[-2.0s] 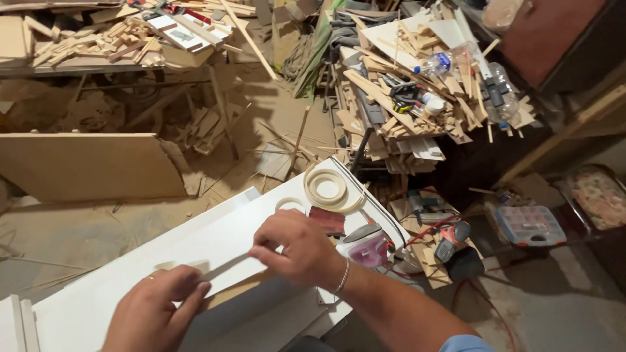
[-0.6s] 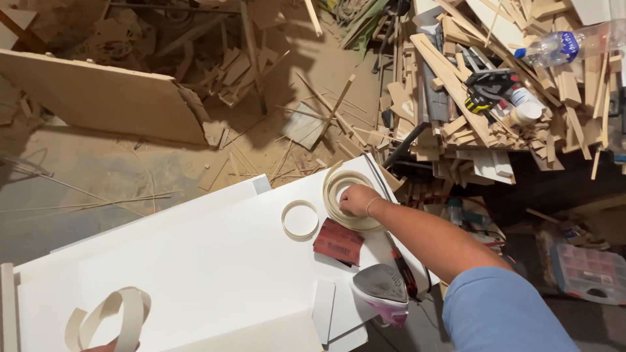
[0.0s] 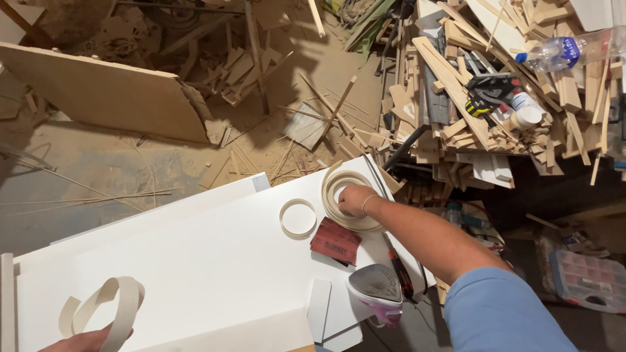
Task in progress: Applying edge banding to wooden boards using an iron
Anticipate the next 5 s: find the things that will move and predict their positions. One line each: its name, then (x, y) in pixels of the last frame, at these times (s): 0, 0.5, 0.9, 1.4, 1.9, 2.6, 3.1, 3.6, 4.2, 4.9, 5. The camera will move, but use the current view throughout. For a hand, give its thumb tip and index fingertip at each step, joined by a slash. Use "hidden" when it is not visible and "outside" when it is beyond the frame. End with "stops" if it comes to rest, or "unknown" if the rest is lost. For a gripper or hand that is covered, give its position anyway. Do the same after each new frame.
short curled edge banding strip: hidden (114, 308) (114, 309) (115, 307) (118, 302) (119, 302) (116, 305) (118, 305) (120, 303) (106, 290) (93, 302)
long edge banding strip: (342, 192) (342, 192) (342, 192) (342, 192) (342, 192) (344, 192) (343, 194) (343, 202) (345, 193) (242, 192) (186, 242)
right hand: (341, 207)/(341, 207) (344, 188)/(338, 186) (345, 183)/(339, 185) (344, 183)/(342, 184) (332, 200)/(344, 205) (344, 200)/(348, 205) (336, 202)/(341, 204) (338, 207)/(343, 211) (355, 173)/(354, 184) (298, 228)/(270, 189) (257, 275)/(226, 248)

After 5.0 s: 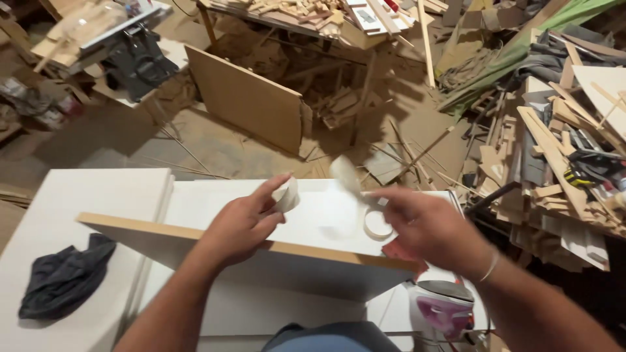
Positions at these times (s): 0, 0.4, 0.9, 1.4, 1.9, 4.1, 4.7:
short curled edge banding strip: (285, 195) (269, 215) (200, 240) outside (113, 293) (131, 286) (131, 286)
long edge banding strip: (348, 178) (263, 255) (186, 256) (274, 247) (290, 236) (182, 237) (168, 256)
left hand: (276, 222)/(288, 186) (279, 239)/(293, 233) (201, 234)/(207, 237) (26, 232)/(16, 207) (118, 297)/(116, 287) unknown
right hand: (388, 215)/(372, 190) (330, 248)/(315, 241) (337, 248)/(330, 241) (354, 248)/(350, 245) (372, 244)/(365, 236) (402, 280)/(398, 279) (421, 275)/(424, 270)

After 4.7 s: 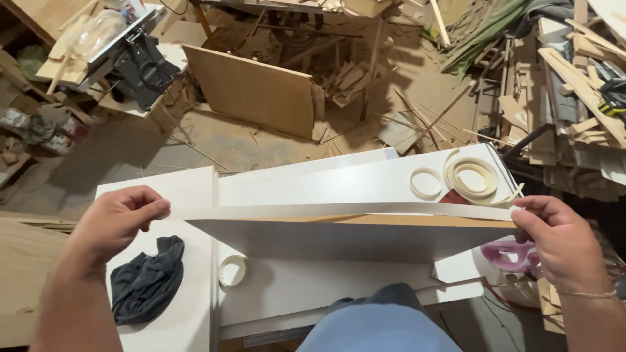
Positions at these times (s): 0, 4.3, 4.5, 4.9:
long edge banding strip: (337, 209) (357, 211) (360, 213) (323, 209)
right hand: (515, 209)/(515, 205) (519, 216)/(522, 219) (518, 218)/(521, 220) (475, 203)/(485, 178)

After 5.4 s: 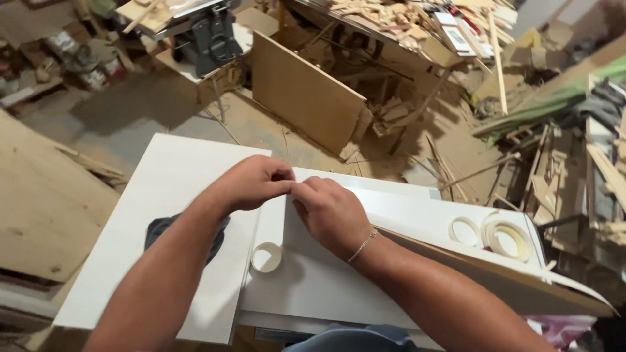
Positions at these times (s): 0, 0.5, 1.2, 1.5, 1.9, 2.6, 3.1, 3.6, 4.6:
long edge banding strip: (445, 244) (441, 243) (439, 243) (452, 244) (476, 235) (415, 210) (415, 209) (388, 207) (400, 245)
left hand: (292, 186)/(292, 192) (289, 181)/(290, 187) (291, 185)/(297, 180) (290, 175)/(288, 181) (326, 164)/(324, 174) (404, 175)/(401, 182) (402, 173)/(385, 177) (252, 208)/(251, 207) (271, 271)/(274, 269)
right hand: (297, 201)/(296, 196) (300, 197)/(297, 194) (303, 203)/(296, 196) (306, 193)/(303, 177) (349, 187)/(351, 177) (407, 183)/(406, 189) (411, 178)/(413, 186) (411, 178)/(414, 190) (393, 247)/(391, 228)

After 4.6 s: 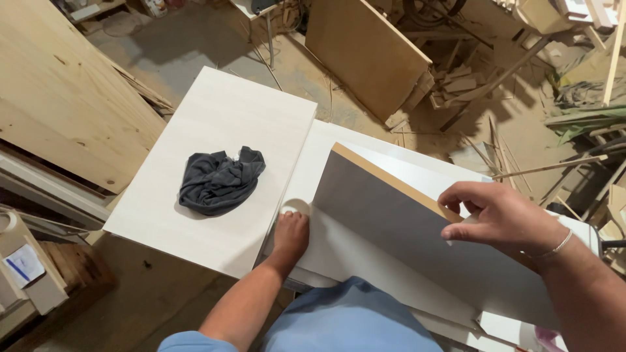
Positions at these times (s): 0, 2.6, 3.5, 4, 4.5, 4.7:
short curled edge banding strip: (295, 209) outside hidden hidden hidden hidden
long edge banding strip: (450, 235) hidden (473, 231) (479, 184) (439, 179) (453, 174)
white laminated board with raw edge: (416, 240) (416, 240) (398, 231) (379, 212) (415, 218) (414, 219)
left hand: (301, 227)/(303, 225) (64, 255)/(69, 265) (362, 206)/(352, 183) (360, 186)/(341, 166) (444, 195)/(448, 172) (435, 172)/(418, 185)
right hand: (441, 235)/(443, 214) (296, 152)/(312, 155) (388, 212)/(395, 207) (514, 189)/(501, 172) (453, 187)/(443, 175) (465, 187)/(468, 173)

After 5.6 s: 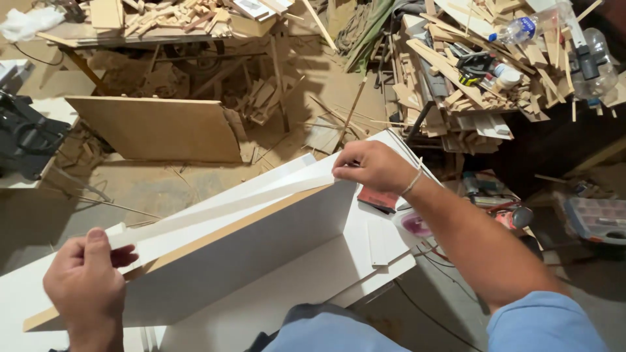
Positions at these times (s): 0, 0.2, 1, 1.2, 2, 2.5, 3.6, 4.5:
long edge banding strip: (230, 206) (211, 219) (185, 250) (188, 254) (199, 249) (195, 248) (235, 233) (242, 230)
white laminated board with raw edge: (230, 256) (230, 256) (230, 256) (230, 256) (230, 256) (244, 258) (271, 251) (284, 241)
red and black sandpaper piece: (378, 198) (378, 198) (378, 198) (378, 198) (378, 198) hidden (378, 194) (383, 238)
left hand: (96, 230)/(114, 250) (71, 247)/(86, 267) (20, 306)/(34, 336) (11, 318)/(29, 334) (128, 283)/(132, 271) (232, 237)/(232, 240) (290, 221)/(268, 223) (292, 220)/(270, 222)
right hand: (335, 173)/(335, 174) (330, 181)/(327, 176) (331, 193)/(318, 191) (326, 198)/(315, 193) (325, 194)/(315, 189) (322, 189)/(318, 188) (376, 205)/(375, 206) (390, 230)/(387, 218)

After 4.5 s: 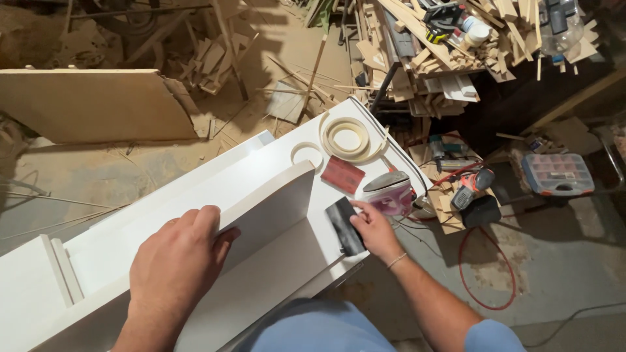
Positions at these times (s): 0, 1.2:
long edge banding strip: (166, 254) (152, 270)
white laminated board with raw edge: (230, 249) (220, 257)
red and black sandpaper piece: (345, 227) (348, 145)
left hand: (231, 232)/(204, 238) (228, 238)/(196, 249)
right hand: (352, 218)/(349, 204) (339, 185)/(338, 185)

